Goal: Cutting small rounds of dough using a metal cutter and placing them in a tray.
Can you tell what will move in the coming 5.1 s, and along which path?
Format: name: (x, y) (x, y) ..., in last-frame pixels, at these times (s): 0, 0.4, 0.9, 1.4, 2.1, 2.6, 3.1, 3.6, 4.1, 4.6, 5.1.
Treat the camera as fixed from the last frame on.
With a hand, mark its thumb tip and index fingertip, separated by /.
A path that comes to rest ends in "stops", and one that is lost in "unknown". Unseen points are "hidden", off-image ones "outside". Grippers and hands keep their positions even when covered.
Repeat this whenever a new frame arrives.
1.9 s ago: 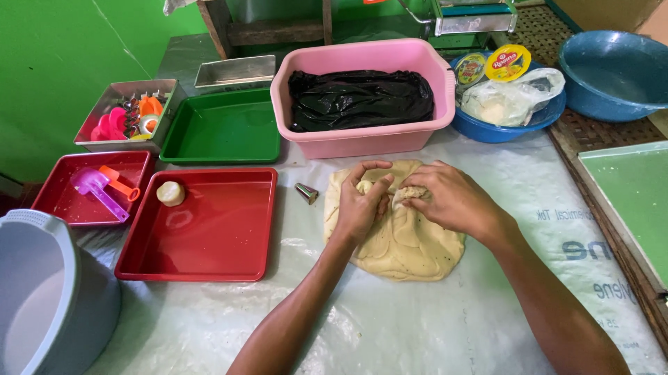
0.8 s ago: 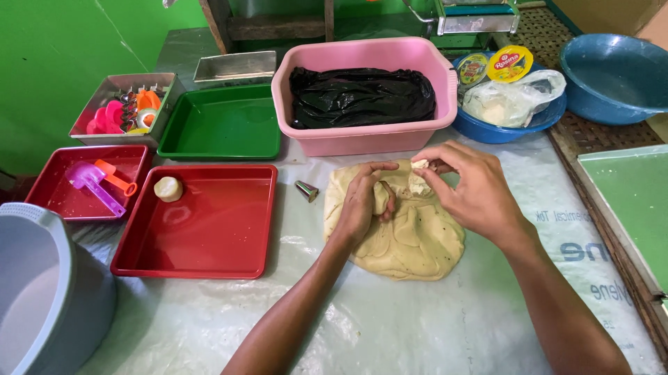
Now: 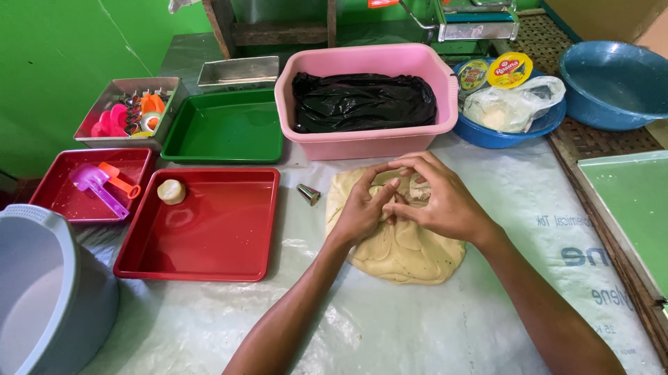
small round of dough: (379, 195) (383, 200) (381, 198) (384, 200) hidden hidden (406, 182) (378, 197) stops
left hand: (397, 183)/(397, 165) (401, 191)/(402, 167) (388, 196)/(393, 165) (384, 193)/(390, 165) (340, 163)/(396, 165) (334, 168)/(373, 160) (368, 169)/(378, 160) (387, 176)/(385, 156) (394, 187)/(393, 172) stops
right hand: (387, 211)/(390, 166) (396, 179)/(398, 161) (403, 173)/(401, 161) (407, 174)/(402, 165) (377, 194)/(372, 184) (407, 173)/(415, 214) (411, 176)/(398, 165) (374, 207)/(372, 159) (409, 202)/(410, 193) (417, 190)/(420, 193) (426, 183)/(421, 183)

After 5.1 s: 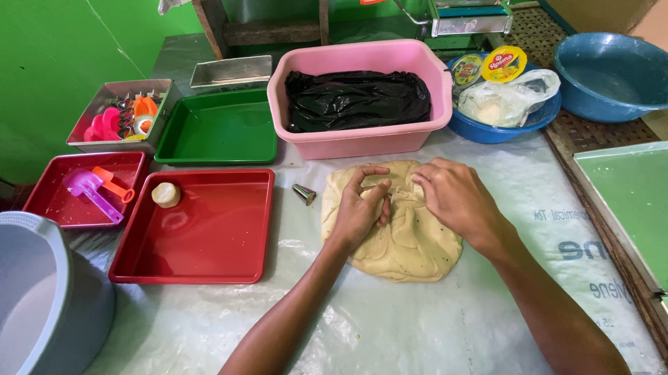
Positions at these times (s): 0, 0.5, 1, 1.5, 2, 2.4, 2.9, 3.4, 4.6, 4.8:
left hand: (386, 182)/(386, 171) (374, 169)/(386, 166) (391, 183)/(391, 170) (388, 181)/(390, 165) (385, 185)/(388, 163) (388, 189)/(387, 163) (388, 182)/(388, 173) (357, 166)/(378, 165) (355, 169)/(376, 155) (380, 181)/(385, 160)
right hand: (420, 179)/(415, 180) (382, 196)/(381, 187) (394, 198)/(390, 164) (398, 193)/(394, 162) (407, 181)/(406, 164) (417, 182)/(410, 178) (408, 184)/(414, 192) (372, 198)/(370, 172) (371, 211)/(366, 169) (368, 213)/(370, 159)

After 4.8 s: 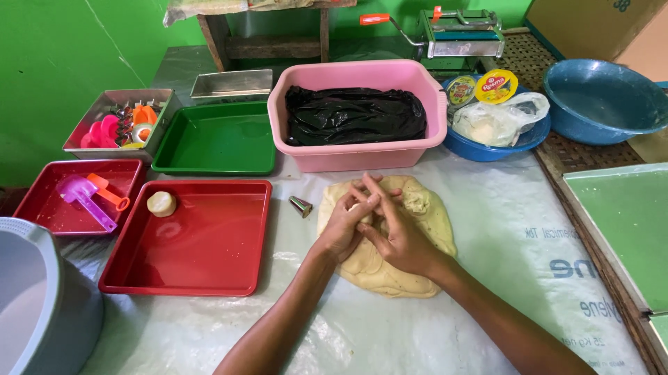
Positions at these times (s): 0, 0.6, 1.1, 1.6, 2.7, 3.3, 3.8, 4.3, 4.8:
left hand: (376, 196)/(381, 175) (377, 192)/(377, 183) (384, 202)/(368, 179) (372, 199)/(373, 179) (358, 193)/(360, 168) (362, 188)/(371, 171) (378, 198)/(383, 184) (384, 197)/(381, 191) (375, 208)/(374, 175)
right hand: (364, 227)/(366, 174) (390, 209)/(389, 171) (390, 202)/(384, 175) (382, 208)/(377, 179) (388, 193)/(378, 219) (356, 220)/(354, 179) (388, 208)/(395, 174) (378, 211)/(376, 186) (392, 203)/(385, 179)

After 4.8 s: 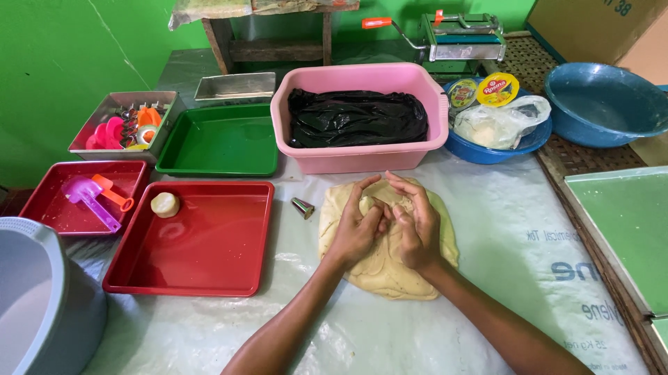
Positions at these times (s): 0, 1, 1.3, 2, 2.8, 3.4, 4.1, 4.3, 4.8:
left hand: (379, 210)/(379, 177) (357, 189)/(380, 185) (367, 182)/(387, 177) (362, 188)/(380, 186) (393, 201)/(390, 181) (386, 197)/(383, 191) (370, 195)/(390, 194) (378, 201)/(389, 195) (380, 205)/(384, 194)
right hand: (397, 205)/(390, 182) (376, 217)/(372, 188) (382, 210)/(372, 199) (405, 183)/(400, 224) (372, 225)/(379, 174) (390, 209)/(384, 184) (386, 207)/(379, 190) stops

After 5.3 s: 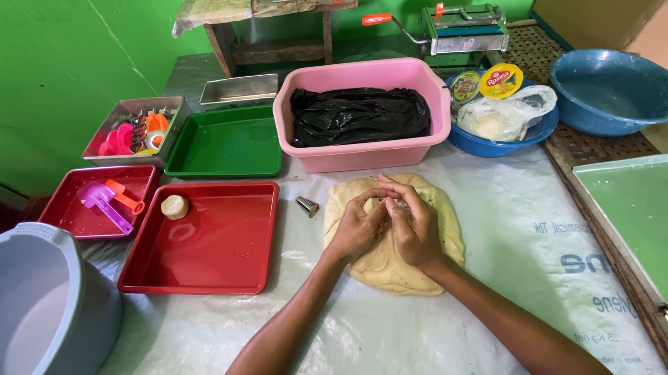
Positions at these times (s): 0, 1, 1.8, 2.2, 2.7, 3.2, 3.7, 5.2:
small round of dough: (373, 206) (373, 213) (383, 201) (388, 195) (374, 210) (373, 204) (373, 204) (374, 215)
left hand: (389, 201)/(395, 197) (367, 187)/(390, 189) (377, 190)/(392, 196) (378, 184)/(387, 202) (393, 206)/(389, 216) (391, 207)/(383, 200) (383, 196)/(388, 211) (382, 219)/(379, 221)
right hand: (389, 201)/(379, 187) (376, 212)/(369, 190) (432, 170)/(415, 214) (377, 210)/(371, 183) (371, 235)/(366, 195) (372, 216)/(370, 196) (362, 228)/(364, 187) (365, 236)/(358, 195)

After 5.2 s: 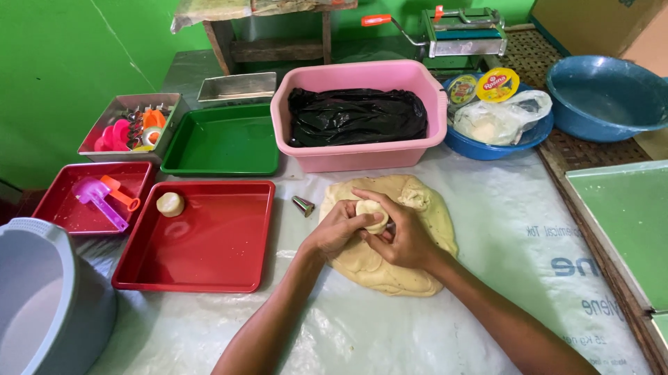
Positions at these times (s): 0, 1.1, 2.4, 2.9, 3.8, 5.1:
small round of dough: (372, 216) (384, 221) (377, 213) (374, 211) (378, 209) (373, 215)
left hand: (379, 219)/(376, 221) (374, 210)/(375, 227) (393, 229)/(388, 225) (394, 221)/(388, 222) (389, 212)/(387, 215) (384, 210)/(383, 215)
right hand: (362, 236)/(356, 195) (360, 225)/(373, 209) (364, 226)/(364, 198) (370, 232)/(363, 191) (363, 220)/(373, 192) (364, 233)/(361, 196)

